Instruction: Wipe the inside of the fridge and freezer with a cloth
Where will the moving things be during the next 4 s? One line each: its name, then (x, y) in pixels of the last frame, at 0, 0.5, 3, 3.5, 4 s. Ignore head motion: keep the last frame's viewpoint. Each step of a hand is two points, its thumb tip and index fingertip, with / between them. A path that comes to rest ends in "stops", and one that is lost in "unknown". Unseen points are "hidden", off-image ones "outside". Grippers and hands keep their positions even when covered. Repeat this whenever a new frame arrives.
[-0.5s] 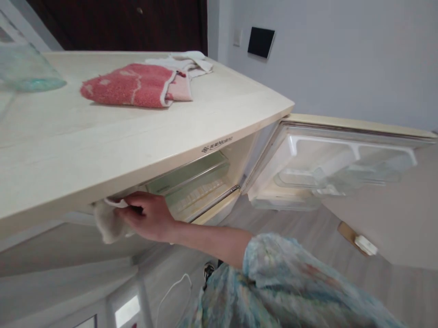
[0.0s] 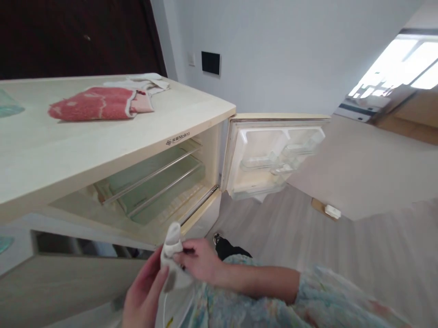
white cleaning cloth: (173, 258) (226, 215) (319, 123) (311, 124) (251, 131)
cream fridge door with shelves: (270, 157) (270, 157) hidden hidden (263, 136)
left hand: (175, 260)/(169, 244) (220, 210)/(210, 202) unknown
right hand: (168, 258)/(176, 263) (241, 194)/(235, 198) (314, 130)/(310, 122) (305, 127)/(299, 126) (254, 133)/(244, 135)

